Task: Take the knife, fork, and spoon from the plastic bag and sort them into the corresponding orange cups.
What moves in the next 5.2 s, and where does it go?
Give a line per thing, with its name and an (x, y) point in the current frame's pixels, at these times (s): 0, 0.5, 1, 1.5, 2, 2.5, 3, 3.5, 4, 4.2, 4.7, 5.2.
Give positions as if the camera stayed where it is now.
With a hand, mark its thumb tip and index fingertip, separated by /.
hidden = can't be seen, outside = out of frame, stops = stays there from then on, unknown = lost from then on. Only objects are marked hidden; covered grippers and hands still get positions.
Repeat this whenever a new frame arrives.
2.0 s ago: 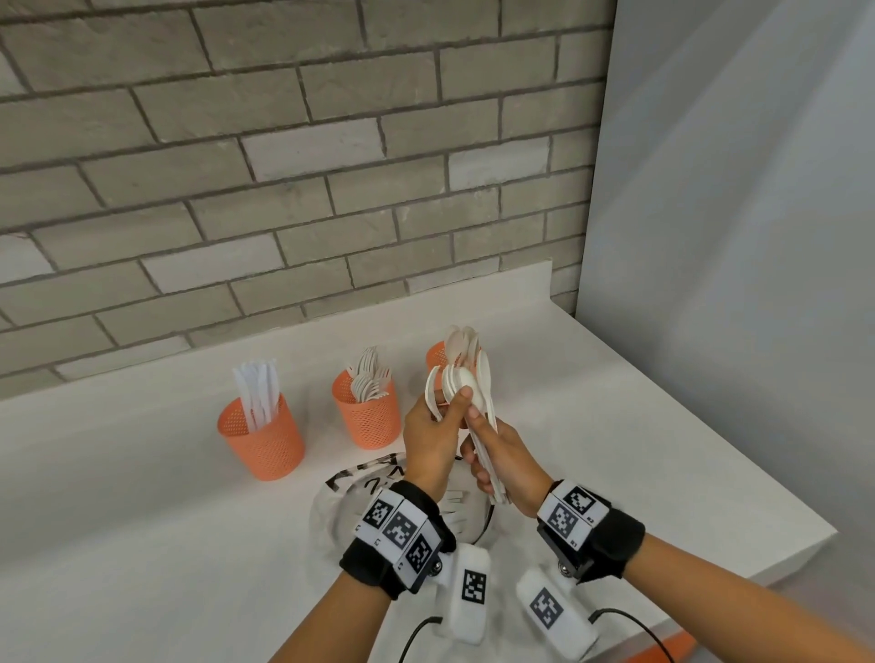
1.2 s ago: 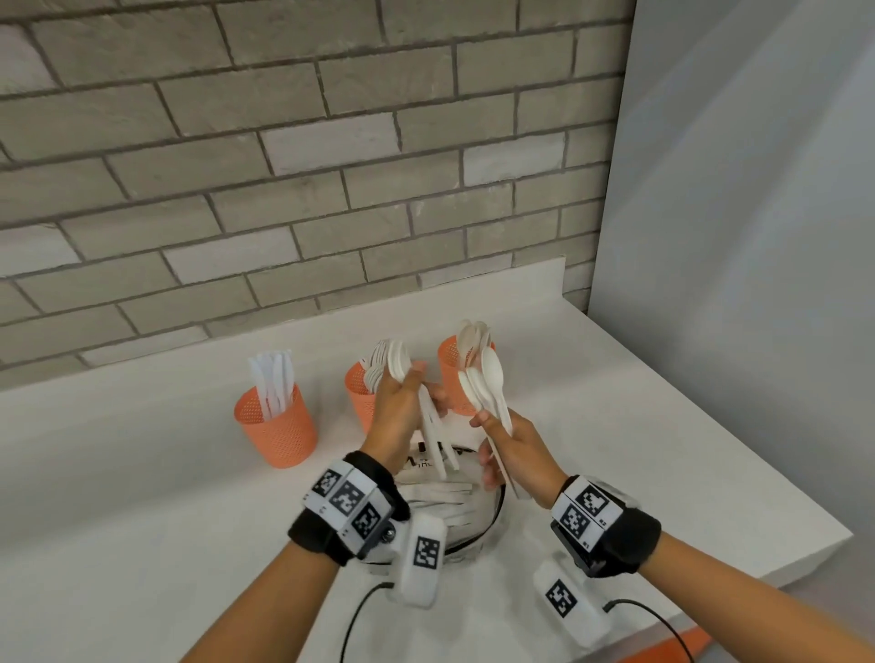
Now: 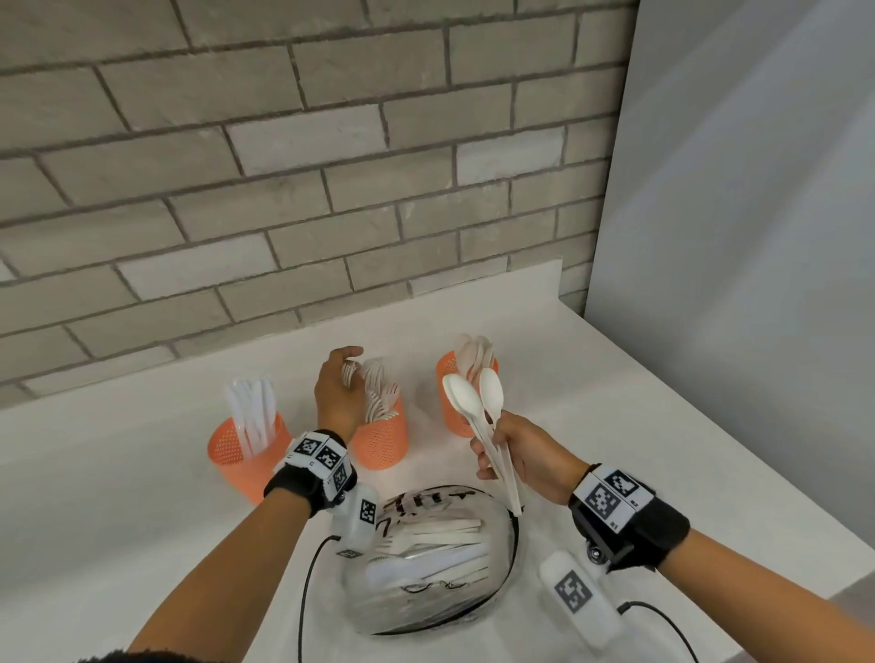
bunch of white spoons: (487, 427) (494, 409) (509, 358) (494, 320) (486, 316) (479, 310) (481, 315) (460, 348) (458, 360) (463, 361) (475, 364) (475, 364)
left hand: (351, 375)/(360, 353) (393, 360)/(357, 345) (370, 355)/(349, 343) (365, 562)/(370, 538) (368, 574)/(372, 550) (362, 567)/(370, 552) (360, 568)/(367, 552) (361, 569)/(368, 554) (361, 567)/(370, 555) (360, 565)/(367, 554) (350, 567)/(354, 524) (335, 574)/(361, 534)
right hand: (493, 438)/(465, 427) (479, 406)/(471, 406) (482, 353)/(491, 380) (478, 306)/(470, 341) (470, 299)/(458, 337) (453, 286)/(447, 307) (459, 307)/(469, 324) (442, 349)/(450, 314) (447, 367)/(445, 344) (449, 357)/(445, 328) (404, 435)/(397, 429) (428, 598)/(407, 507)

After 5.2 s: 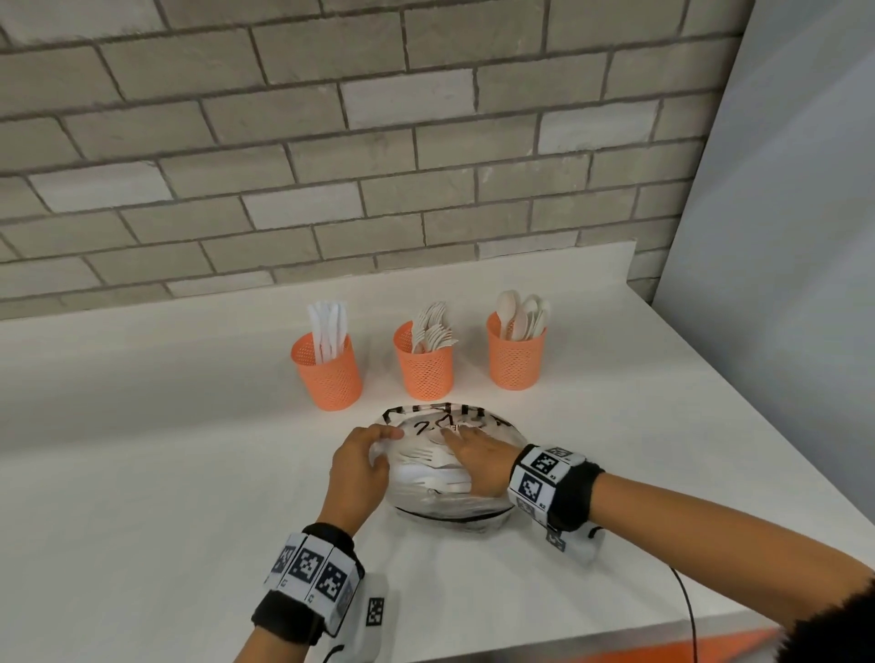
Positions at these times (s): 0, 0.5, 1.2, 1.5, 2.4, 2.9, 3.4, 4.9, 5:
clear plastic bag: (446, 468) (448, 458) (449, 467) (451, 471) (453, 480) (473, 479) stops
bunch of white cutlery, mostly spoons: hidden (432, 437) (438, 444) (443, 454) (450, 416) (515, 316) (518, 331) (517, 345) (520, 349)
left hand: (375, 460)/(400, 435) (374, 444)/(395, 419) (377, 450)/(400, 425) (380, 453)/(399, 430) (384, 454)/(396, 437) (436, 386)/(463, 393) (490, 384)/(518, 378) (496, 290)/(491, 296) (474, 272)/(475, 278)
right hand: (447, 500)/(442, 430) (441, 449)/(445, 428) (448, 476)/(450, 439) (459, 479)/(457, 451) (442, 445)/(437, 413) (482, 315)/(489, 313) (474, 340)/(488, 336) (495, 382)/(505, 369) (498, 385)/(507, 376)

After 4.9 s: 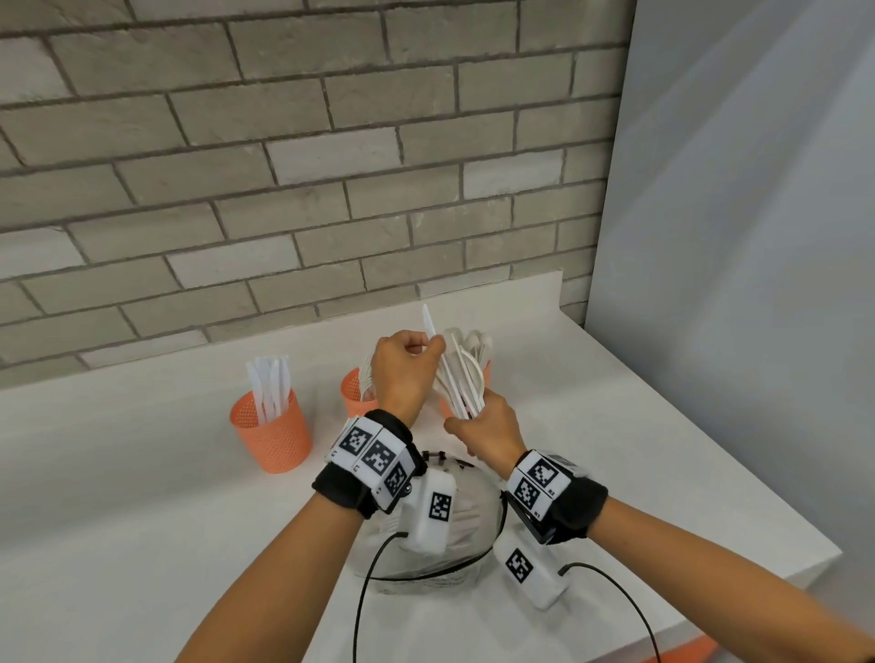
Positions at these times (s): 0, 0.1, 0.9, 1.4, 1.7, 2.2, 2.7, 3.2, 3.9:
bunch of white knives: (433, 338) (417, 335) (429, 356) (419, 345) (377, 336) (439, 360) (420, 348) (224, 328) (261, 383)
left hand: (436, 331)/(432, 337) (413, 316)/(415, 322) (457, 357)/(451, 368) (443, 332)/(443, 347) (365, 309)/(394, 320) (474, 370)/(472, 379) (444, 352)/(447, 358) (245, 297)/(250, 322) (267, 366)/(260, 379)
right hand: (445, 421)/(453, 408) (448, 424)/(456, 414) (450, 425)/(459, 417) (445, 429)/(449, 418) (451, 429)/(454, 421) (449, 416)/(458, 406) (444, 413)/(449, 411) (426, 392)/(434, 396) (432, 386)/(438, 404)

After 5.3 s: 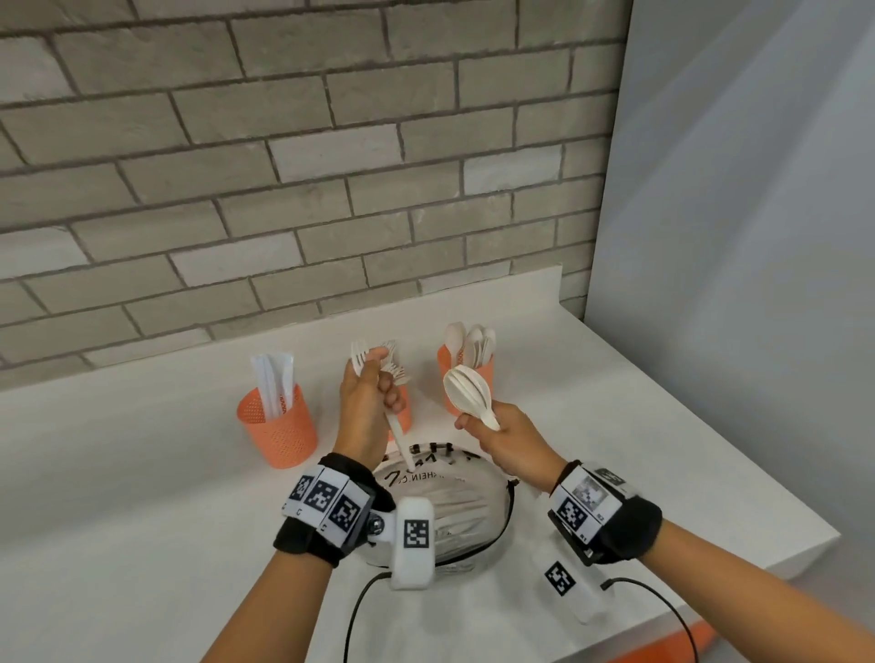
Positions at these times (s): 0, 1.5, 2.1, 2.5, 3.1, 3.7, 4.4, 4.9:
bunch of white cutlery, mostly spoons: (473, 399) (472, 397) (489, 404) (484, 420) (503, 393) (504, 375) (511, 322) (502, 313)
few white forks: (376, 390) (438, 422) (412, 399) (428, 394) (325, 310) (377, 356) (387, 370) (387, 370)
left hand: (379, 354)/(388, 353) (452, 387)/(463, 395) (440, 372)/(441, 378) (465, 360)/(459, 385) (332, 287)/(344, 307) (367, 344)/(371, 339) (372, 339)/(373, 335) (376, 334)/(358, 322)
right hand: (462, 416)/(459, 427) (457, 409)/(457, 414) (484, 384)/(464, 417) (473, 390)/(474, 432) (484, 405)/(481, 404) (481, 377)/(483, 377) (488, 318)/(494, 348) (479, 305)/(481, 337)

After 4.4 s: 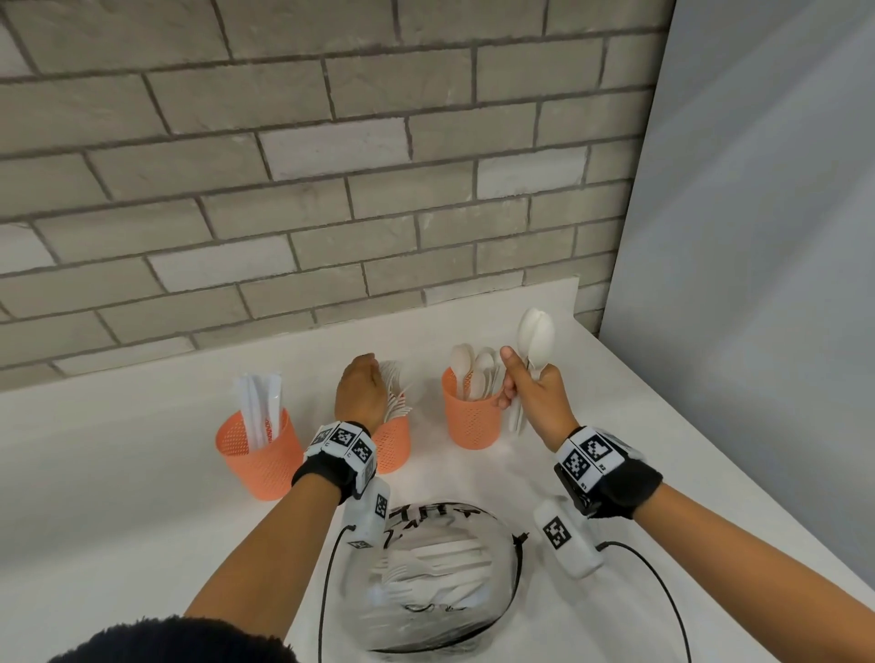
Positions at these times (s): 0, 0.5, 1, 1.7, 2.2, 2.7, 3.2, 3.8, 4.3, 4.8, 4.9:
bunch of white cutlery, mostly spoons: (529, 355) (518, 344) hidden hidden hidden (478, 373) stops
left hand: (370, 362)/(371, 355) (374, 357)/(354, 341) unknown
right hand: (502, 349)/(508, 385) (492, 333)/(494, 371) unknown

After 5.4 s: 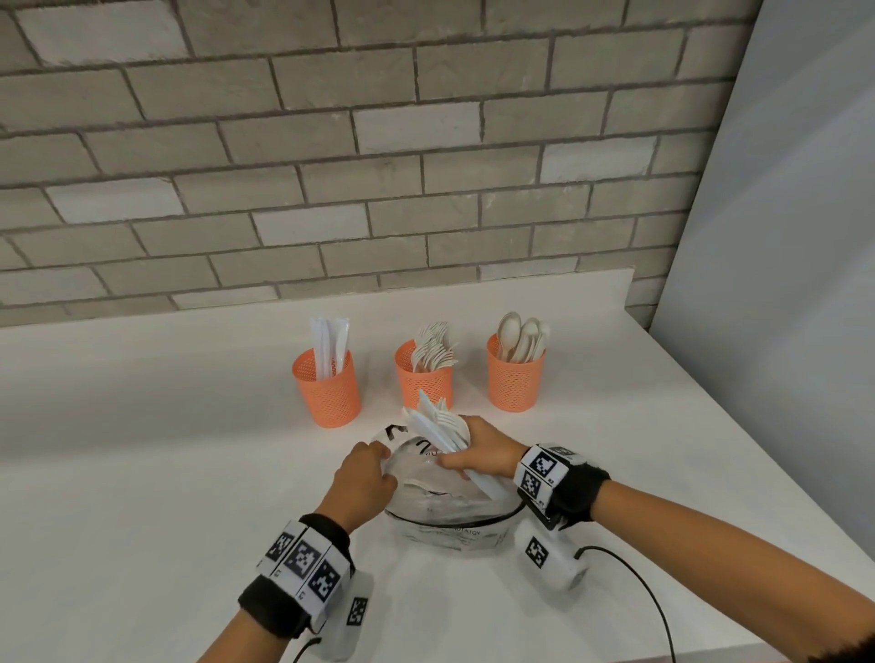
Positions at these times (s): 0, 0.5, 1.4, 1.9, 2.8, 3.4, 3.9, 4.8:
clear plastic bag: (448, 492) (477, 483) stops
bunch of white forks and knives: (446, 435) (499, 315) (504, 373) (504, 387) (516, 393) (520, 397) (524, 396) (527, 389)
bunch of white knives: hidden hidden hidden hidden (478, 374) (444, 372) (487, 375) (486, 382)
left hand: (389, 471)/(386, 450) (437, 379)/(465, 391) (482, 357)/(483, 356) (478, 371)/(481, 382) (492, 368)/(496, 371) (465, 354)/(462, 367) (521, 389)/(517, 397) (499, 377)/(510, 393)
right hand: (435, 460)/(438, 449) (472, 309)/(476, 318) (477, 395)/(484, 388) (474, 409)/(479, 400) (485, 399)/(480, 412) (494, 402)/(504, 410) (497, 413)/(492, 388) (506, 374)/(496, 388)

